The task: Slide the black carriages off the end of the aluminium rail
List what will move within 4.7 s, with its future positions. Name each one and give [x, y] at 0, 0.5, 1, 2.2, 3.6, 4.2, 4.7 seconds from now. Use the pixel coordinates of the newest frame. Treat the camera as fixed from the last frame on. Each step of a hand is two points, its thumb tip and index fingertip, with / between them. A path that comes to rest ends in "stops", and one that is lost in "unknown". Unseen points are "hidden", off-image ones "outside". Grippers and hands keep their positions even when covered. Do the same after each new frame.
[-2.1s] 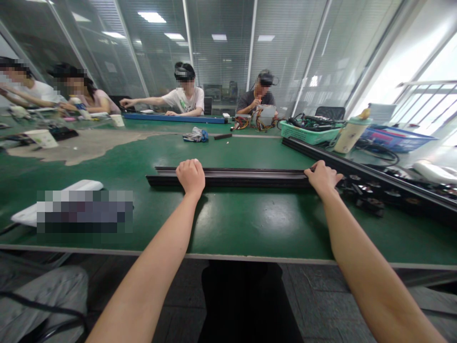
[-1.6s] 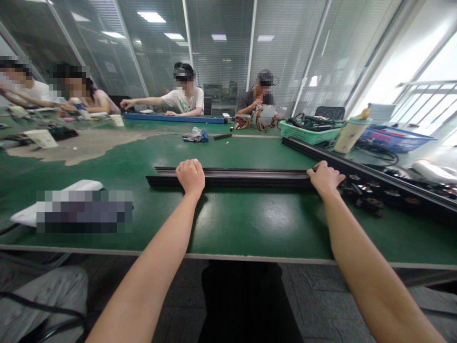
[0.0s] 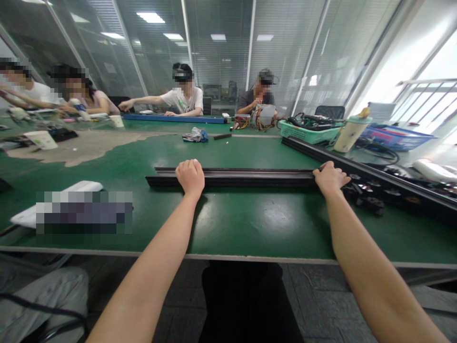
left hand: [194, 161]/[202, 169] [195, 161]/[202, 169] [194, 161]/[202, 169] [172, 162]/[182, 162] [175, 165]/[184, 168] stops
right hand: [316, 171]/[322, 170] [318, 171]/[324, 169] [337, 170]/[341, 166] [187, 172]/[187, 165] [187, 170]/[187, 166] [190, 170]/[190, 167] [190, 171]/[194, 171]

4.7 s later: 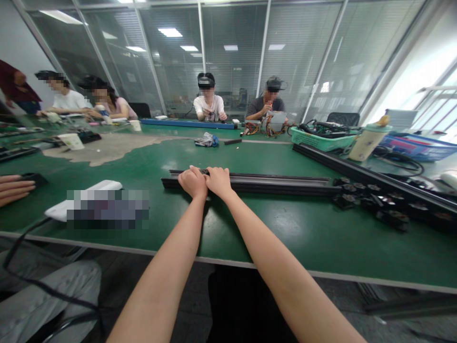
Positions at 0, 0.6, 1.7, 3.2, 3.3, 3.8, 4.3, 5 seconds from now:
black wheeled carriage: [206, 173] [207, 173] [210, 174] [212, 174] stops

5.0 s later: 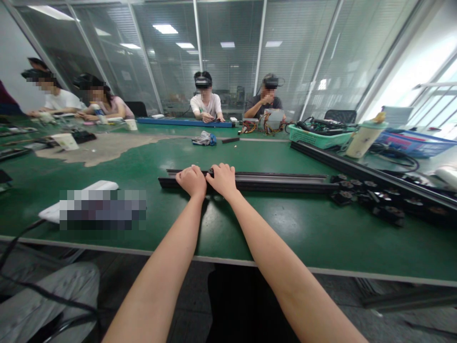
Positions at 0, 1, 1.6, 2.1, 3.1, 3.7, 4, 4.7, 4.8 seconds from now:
right hand: [209, 174]/[213, 172] [210, 174]/[214, 172] [211, 174]/[215, 172] [213, 174]/[216, 171] [213, 173]/[216, 172] [214, 173]/[218, 171] [215, 173]/[219, 171] stops

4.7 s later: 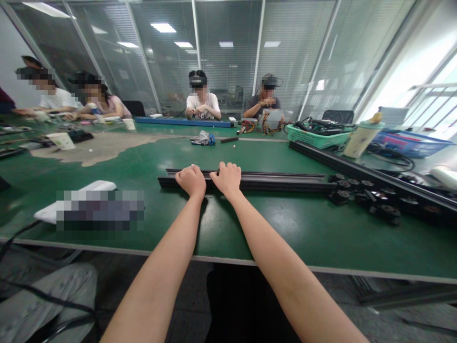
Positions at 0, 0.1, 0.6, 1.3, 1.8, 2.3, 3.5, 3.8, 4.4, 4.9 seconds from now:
black wheeled carriage: [218, 171] [218, 171] [220, 171] [222, 171] [223, 171] [226, 172] [230, 172] [231, 172] [232, 172] [234, 171]
right hand: [216, 172]/[220, 170] [217, 172]/[220, 170] [218, 172]/[220, 169] [217, 173]/[222, 172] [218, 173]/[223, 172] [221, 172]/[225, 172] [227, 172]/[230, 172] [227, 172]/[230, 172] stops

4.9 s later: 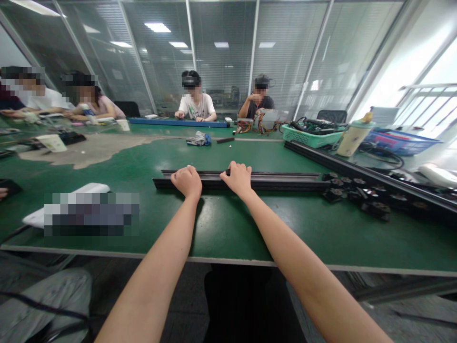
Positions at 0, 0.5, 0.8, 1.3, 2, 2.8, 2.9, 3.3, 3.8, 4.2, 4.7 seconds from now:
right hand: [225, 172]/[229, 171] [227, 172]/[231, 171] [228, 172]/[232, 170] [228, 172]/[232, 170] [229, 171]/[233, 170] [233, 172]/[234, 170] stops

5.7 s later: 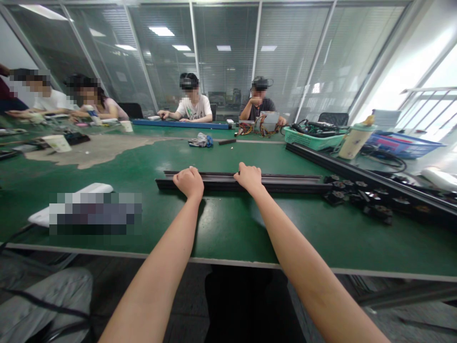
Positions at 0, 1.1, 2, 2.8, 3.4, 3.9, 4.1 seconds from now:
black wheeled carriage: [241, 172] [246, 173] [248, 173] [249, 173] stops
right hand: [240, 174]/[240, 171] [245, 174]/[245, 171] [245, 174]/[248, 171] [248, 175]/[252, 170] stops

